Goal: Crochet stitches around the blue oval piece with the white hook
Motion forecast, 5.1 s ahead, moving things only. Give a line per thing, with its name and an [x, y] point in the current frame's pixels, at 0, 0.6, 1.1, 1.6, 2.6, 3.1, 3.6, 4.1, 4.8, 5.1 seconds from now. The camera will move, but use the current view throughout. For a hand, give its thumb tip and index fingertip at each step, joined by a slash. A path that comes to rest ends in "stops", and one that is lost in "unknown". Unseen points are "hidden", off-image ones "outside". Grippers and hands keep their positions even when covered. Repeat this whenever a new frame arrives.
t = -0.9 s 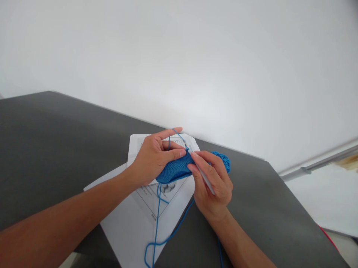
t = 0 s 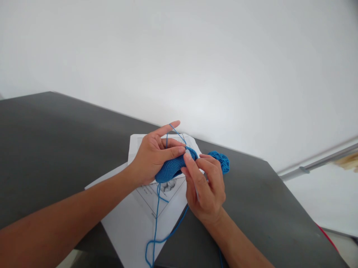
blue oval crochet piece: [173, 167] [171, 165] [166, 167] [162, 169] [161, 172] [170, 172] [171, 172] [170, 174] [172, 168] [175, 164]
white crochet hook: [194, 161] [207, 166] [213, 166] [212, 168] [210, 163] [199, 159] [202, 160] [207, 165] stops
left hand: [191, 152]/[178, 123] [184, 150]/[182, 128] [183, 154]/[182, 136] [181, 158]/[181, 140] [179, 162]/[184, 148] [183, 160]/[185, 143] [185, 160]/[180, 138] [182, 161]/[180, 138] [178, 157]/[176, 134] [177, 154]/[175, 129]
right hand: [187, 169]/[185, 154] [198, 165]/[197, 157] [206, 166]/[203, 158] [203, 169]/[200, 162] [211, 161]/[206, 158] [203, 158]/[198, 155] [203, 160]/[198, 155] [201, 164]/[199, 159] stops

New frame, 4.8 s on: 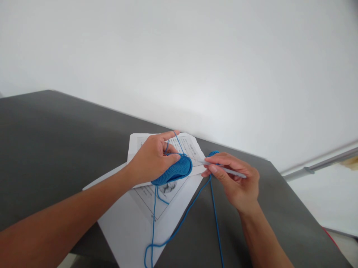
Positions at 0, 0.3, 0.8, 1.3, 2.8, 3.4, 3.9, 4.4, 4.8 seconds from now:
blue oval crochet piece: [175, 169] [178, 165] [181, 162] [177, 168] [167, 163] [178, 163] [173, 166] [170, 168] [167, 169]
white crochet hook: [217, 167] [216, 166] [208, 165] [206, 169] [212, 172] [204, 158] [204, 175] [211, 169] [219, 168]
left hand: [182, 157]/[179, 132] [181, 154]/[178, 128] [183, 152]/[180, 127] [192, 156]/[183, 134] [182, 155]/[184, 140] [188, 151]/[185, 132] [193, 151]/[191, 134] [189, 158]/[189, 140] [186, 158]/[188, 144]
right hand: [209, 166]/[206, 161] [206, 165]/[204, 160] [199, 162]/[198, 157] [197, 165]/[195, 158] [203, 172]/[200, 166] [204, 155]/[200, 150] [195, 171]/[194, 155] [203, 170]/[198, 159] [211, 170]/[206, 160]

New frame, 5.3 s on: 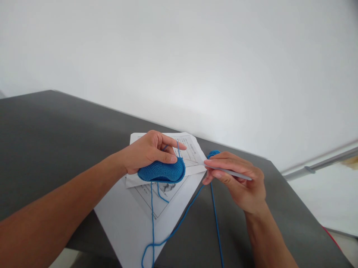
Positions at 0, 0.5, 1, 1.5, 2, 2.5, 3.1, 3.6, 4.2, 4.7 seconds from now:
blue oval crochet piece: [162, 171] [160, 175] [161, 177] [162, 179] [165, 178] [168, 176] [174, 177] [173, 175] [172, 171] [173, 168]
white crochet hook: [220, 170] [218, 173] [220, 172] [222, 174] [218, 164] [212, 162] [212, 159] [215, 162] [219, 167] [219, 166]
left hand: [181, 163]/[188, 150] [180, 167]/[185, 159] [180, 170]/[185, 163] [182, 173]/[185, 165] [184, 169]/[184, 166] [188, 166]/[184, 163] [191, 169]/[187, 161] [190, 164]/[192, 143] [188, 161]/[190, 144] [188, 157]/[188, 141]
right hand: [212, 172]/[207, 164] [210, 177]/[202, 169] [214, 177]/[207, 168] [216, 176]/[210, 169] [226, 158]/[214, 158] [217, 157]/[206, 157] [220, 156]/[210, 154] [217, 160]/[210, 156] [214, 165]/[208, 159] [212, 163]/[208, 157]

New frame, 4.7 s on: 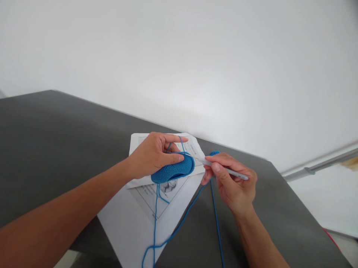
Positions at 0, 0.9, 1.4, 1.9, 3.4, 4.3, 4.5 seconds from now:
blue oval crochet piece: [174, 169] [181, 167] [183, 162] [182, 164] [172, 162] [178, 162] [179, 160]
white crochet hook: [219, 167] [205, 169] [208, 163] [207, 164] [196, 163] [206, 160] [206, 160]
left hand: [188, 159]/[189, 142] [190, 155]/[191, 139] [190, 152]/[187, 135] [191, 153]/[186, 133] [183, 149]/[181, 135] [182, 151]/[182, 151] [184, 149]/[185, 138]
right hand: [212, 165]/[209, 158] [197, 163]/[193, 154] [200, 160]/[198, 153] [200, 161]/[198, 153] [200, 175]/[191, 166] [210, 155]/[201, 155] [208, 155]/[201, 153]

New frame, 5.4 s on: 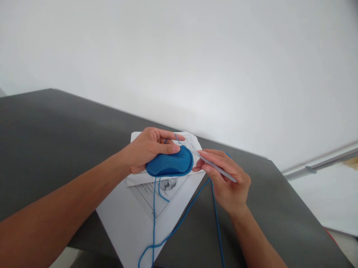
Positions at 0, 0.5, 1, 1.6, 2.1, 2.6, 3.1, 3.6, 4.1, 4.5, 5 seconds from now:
blue oval crochet piece: [170, 163] [166, 166] [162, 170] [161, 172] [164, 173] [177, 169] [176, 168] [172, 170] [171, 169] [174, 165] [179, 158]
white crochet hook: [210, 164] [216, 165] [218, 169] [215, 170] [219, 164] [207, 156] [209, 158] [214, 162] [217, 164] [215, 164] [211, 163]
left hand: [184, 149]/[186, 140] [182, 155]/[184, 149] [178, 161]/[182, 157] [176, 163]/[178, 161] [179, 164]/[180, 162] [190, 159]/[188, 154] [188, 158]/[192, 147] [187, 161]/[190, 147] [185, 159]/[188, 148] [184, 157]/[188, 145] [183, 150]/[186, 139]
right hand: [203, 166]/[200, 155] [209, 167]/[206, 160] [208, 173]/[202, 164] [208, 174]/[202, 166] [219, 163]/[211, 157] [207, 155]/[203, 150] [207, 158]/[204, 151] [207, 163]/[204, 156] [208, 163]/[205, 158] [206, 164]/[202, 158] [201, 162]/[197, 155]

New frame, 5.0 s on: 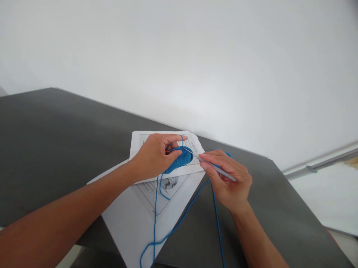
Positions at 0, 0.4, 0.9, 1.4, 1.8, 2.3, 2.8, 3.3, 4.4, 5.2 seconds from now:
blue oval crochet piece: [180, 159] [183, 163] [182, 159] [183, 161] [183, 163] [182, 165] [182, 166] [184, 165] stops
white crochet hook: [211, 165] [205, 166] [205, 164] [209, 166] [208, 167] [206, 169] [207, 172] [212, 172] [216, 170] [214, 167]
left hand: [184, 151]/[187, 140] [185, 155]/[192, 145] [189, 150]/[189, 138] [190, 149]/[190, 148] [192, 149]/[190, 148] [195, 150]/[192, 151] [194, 152]/[192, 151] [197, 151]/[195, 148] [198, 151]/[196, 138] [196, 149]/[196, 136]
right hand: [201, 164]/[198, 158] [195, 164]/[191, 157] [195, 160]/[194, 152] [198, 162]/[198, 153] [197, 164]/[197, 154] [195, 168]/[196, 156] [196, 173]/[197, 158] [202, 170]/[200, 158] [207, 165]/[206, 155] [203, 163]/[203, 154]

